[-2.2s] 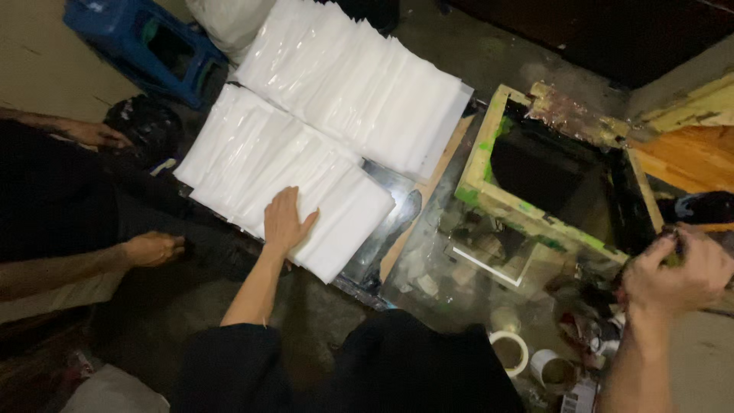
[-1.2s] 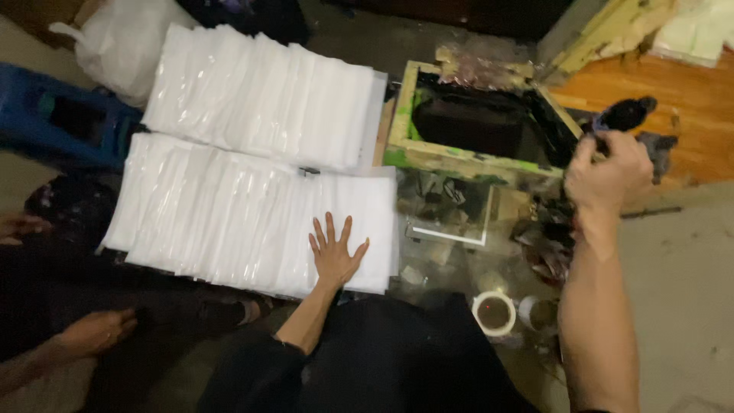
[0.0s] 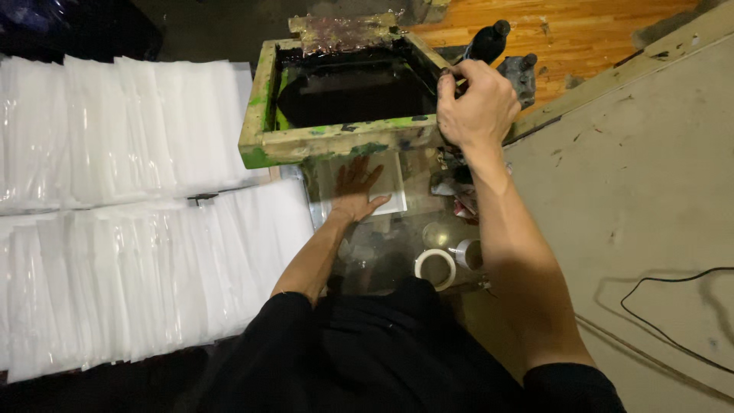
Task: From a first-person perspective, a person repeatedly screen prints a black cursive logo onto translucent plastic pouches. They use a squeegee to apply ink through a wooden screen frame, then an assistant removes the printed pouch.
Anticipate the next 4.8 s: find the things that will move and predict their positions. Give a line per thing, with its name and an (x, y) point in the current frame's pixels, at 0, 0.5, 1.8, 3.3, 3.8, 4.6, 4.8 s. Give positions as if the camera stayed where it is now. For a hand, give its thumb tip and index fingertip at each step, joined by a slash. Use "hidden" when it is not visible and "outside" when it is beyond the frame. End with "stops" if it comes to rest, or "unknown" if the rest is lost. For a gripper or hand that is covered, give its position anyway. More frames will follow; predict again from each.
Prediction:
wooden screen printing frame: (350, 98) (347, 97) (351, 145) (345, 146) (343, 144) (340, 127) (325, 94)
ink-stained wooden squeegee: (346, 32) (346, 32) (341, 67) (346, 76) (361, 204) (373, 182) (394, 62)
translucent plastic pouch: (361, 184) (362, 184) hidden hidden hidden hidden (344, 186)
left hand: (388, 197)/(381, 166) (389, 194)/(380, 162) (311, 231)/(333, 233) (307, 229)/(324, 235) (311, 235)/(325, 239) (321, 220)/(318, 216) (329, 179)/(320, 175)
right hand: (447, 75)/(450, 77) (448, 71)/(448, 74) (352, 74)/(339, 58) (350, 90)/(346, 59) (373, 220)/(362, 198) (388, 191)/(382, 169) (416, 100)/(416, 55)

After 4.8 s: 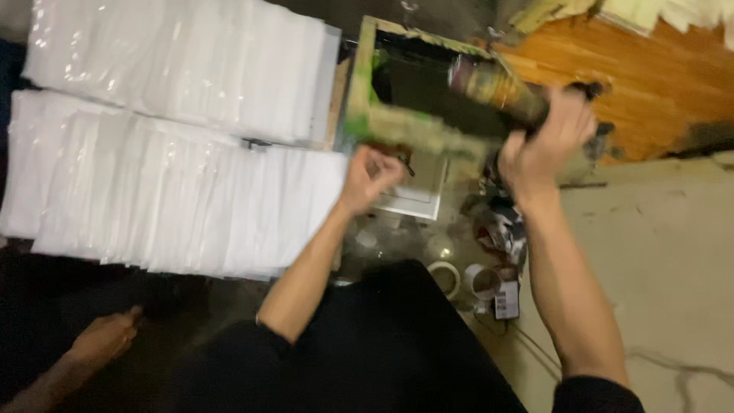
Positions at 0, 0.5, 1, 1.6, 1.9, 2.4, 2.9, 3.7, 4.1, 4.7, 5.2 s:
wooden screen printing frame: (430, 98) (452, 67) (466, 45) (472, 47) (466, 43) (456, 55) (413, 128) (406, 135) (404, 136) (435, 99) (466, 41)
ink-stained wooden squeegee: (510, 94) (555, 22) outside outside outside (545, 8) (438, 115) (410, 187) (419, 106) (481, 124) outside
translucent plastic pouch: (407, 184) (377, 156) (182, 143) (228, 116) (228, 116) (228, 116) (228, 116) (228, 116) (228, 116) hidden hidden
translucent plastic pouch: hidden hidden (310, 210) (382, 180) (408, 149) (408, 151) hidden hidden hidden (403, 184) (404, 149)
left hand: (397, 172)/(388, 165) (335, 172)/(331, 176) (203, 186)/(189, 183) (385, 200)/(389, 181) (424, 174)/(420, 147) (424, 172)/(415, 149) (362, 208)/(364, 220) (343, 210)/(353, 220) (342, 203)/(351, 219) (382, 177)/(377, 169) (365, 156)/(356, 158)
right hand: (516, 135)/(537, 98) (558, 56)/(586, 7) (577, 46)/(575, 28) (565, 20)/outside (558, 34)/outside (551, 52)/outside (441, 136)/(442, 115) (409, 207)/(412, 181) (421, 127)/(419, 100) (495, 152)/(502, 123) (559, 34)/outside

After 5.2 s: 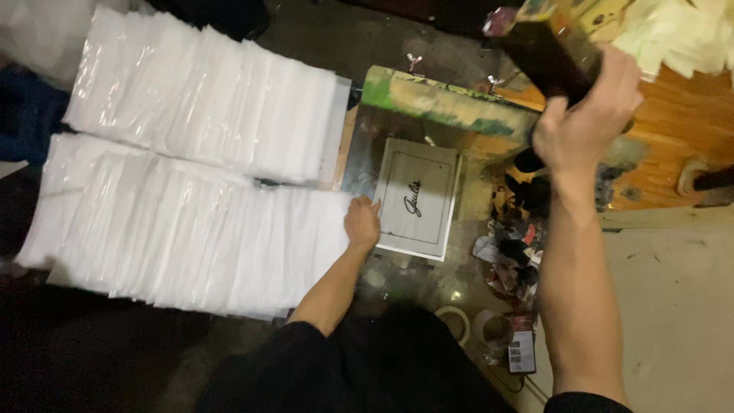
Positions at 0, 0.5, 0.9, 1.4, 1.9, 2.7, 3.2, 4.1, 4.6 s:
wooden screen printing frame: (470, 109) (460, 81) (467, 91) (479, 107) (482, 111) (483, 109) (482, 109) (418, 189) (419, 188)
ink-stained wooden squeegee: (553, 57) (545, 32) (554, 38) (568, 48) (548, 56) (552, 50) (550, 49) (438, 123) (422, 232)
translucent plastic pouch: (415, 197) (251, 195) (197, 195) (197, 195) (197, 195) hidden hidden hidden hidden
translucent plastic pouch: hidden (319, 252) (310, 252) (407, 220) (419, 208) (421, 205) (420, 202) hidden hidden
left hand: (377, 203)/(368, 205) (218, 225)/(216, 234) (318, 265)/(308, 236) (426, 245)/(428, 221) (447, 236)/(447, 206) (443, 232)/(438, 201) (442, 228)/(435, 198) (334, 253)/(345, 264) (335, 253)/(339, 261)
right hand: (558, 104)/(589, 56) (561, 71)/(576, 49) unknown

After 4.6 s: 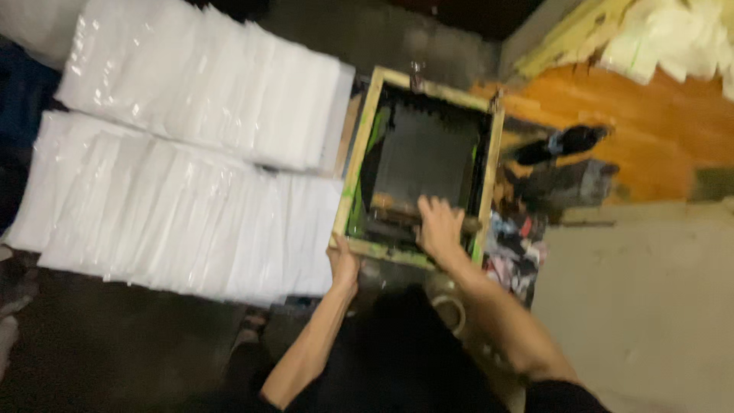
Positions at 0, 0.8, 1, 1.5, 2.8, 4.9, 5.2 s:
wooden screen printing frame: (421, 174) (420, 176) (434, 167) (476, 104) (496, 88) (479, 105) (489, 103)
ink-stained wooden squeegee: (422, 218) (425, 146) (440, 217) (541, 61) (553, 19) (533, 62) (544, 50)
translucent plastic pouch: hidden hidden hidden (413, 187) (207, 165) hidden hidden
translucent plastic pouch: hidden hidden hidden (324, 233) (403, 194) (398, 190) (379, 201)
left hand: (334, 236)/(337, 245) (335, 238)/(342, 251) (362, 230)/(352, 228) (368, 194)/(366, 195) (424, 214)/(422, 188) (377, 163)/(374, 146) (375, 158)/(358, 169)
right hand: (422, 230)/(421, 206) (424, 167)/(429, 142) (445, 230)/(445, 207) (551, 101)/(573, 56) (561, 66)/(594, 17) (538, 105)/(569, 64) (545, 92)/(578, 49)

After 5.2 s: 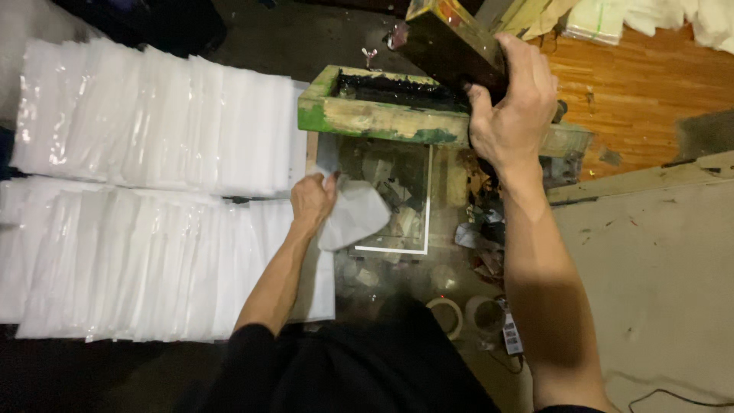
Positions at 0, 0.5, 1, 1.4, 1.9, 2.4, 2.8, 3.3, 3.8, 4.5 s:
wooden screen printing frame: (419, 111) (424, 116) (420, 103) (415, 104) (415, 113) (385, 184) (383, 181) (379, 182) (381, 178) (409, 114)
ink-stained wooden squeegee: (461, 48) (457, 51) (454, 38) (449, 40) (455, 55) (403, 115) (396, 195) (382, 241) (388, 179) (459, 52)
translucent plastic pouch: (353, 215) (382, 207) (381, 194) (387, 196) (387, 201) hidden hidden hidden hidden (370, 198)
left hand: (337, 174)/(323, 188) (371, 208)/(350, 184) (390, 198)/(375, 165) (395, 197)/(381, 164) (387, 194)/(365, 165) (313, 255)/(332, 266) (313, 254)/(333, 265) (312, 256)/(326, 262) (313, 251)/(324, 260) (326, 213)/(323, 217)
right hand: (473, 90)/(495, 42) (475, 91)/(498, 41) (473, 75)/(493, 34) (468, 82)/(488, 35) (472, 101)/(491, 55) (400, 132)/(402, 108) (399, 208)/(395, 182) (389, 249)/(384, 224) (395, 200)/(391, 173) (485, 103)/(492, 50)

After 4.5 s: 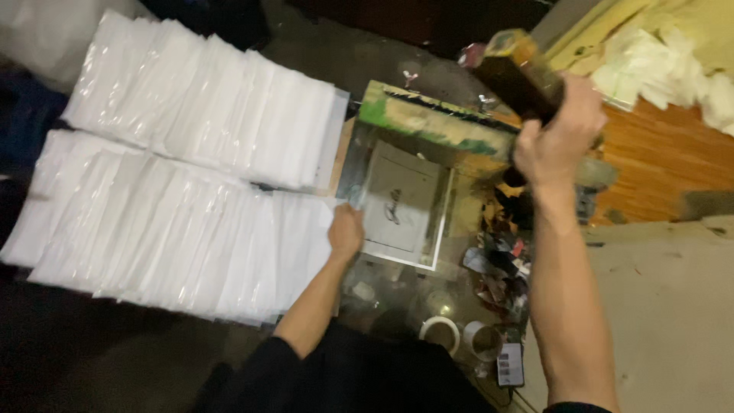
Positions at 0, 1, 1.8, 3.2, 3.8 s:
wooden screen printing frame: (464, 126) (481, 93) (469, 98) (475, 104) (474, 106)
ink-stained wooden squeegee: (522, 78) (549, 47) (529, 40) (525, 46) (523, 52)
translucent plastic pouch: (398, 204) (204, 176) hidden hidden hidden
translucent plastic pouch: (310, 252) (368, 239) (408, 198) (415, 196) (412, 201)
left hand: (353, 212)/(349, 215) (376, 254)/(379, 232) (428, 221)/(421, 190) (407, 216)/(395, 184) (392, 234)/(390, 197)
right hand: (536, 126)/(552, 81) (549, 74)/(585, 28) (538, 78)/(564, 42) (536, 83)/(566, 45) (534, 86)/(565, 46)

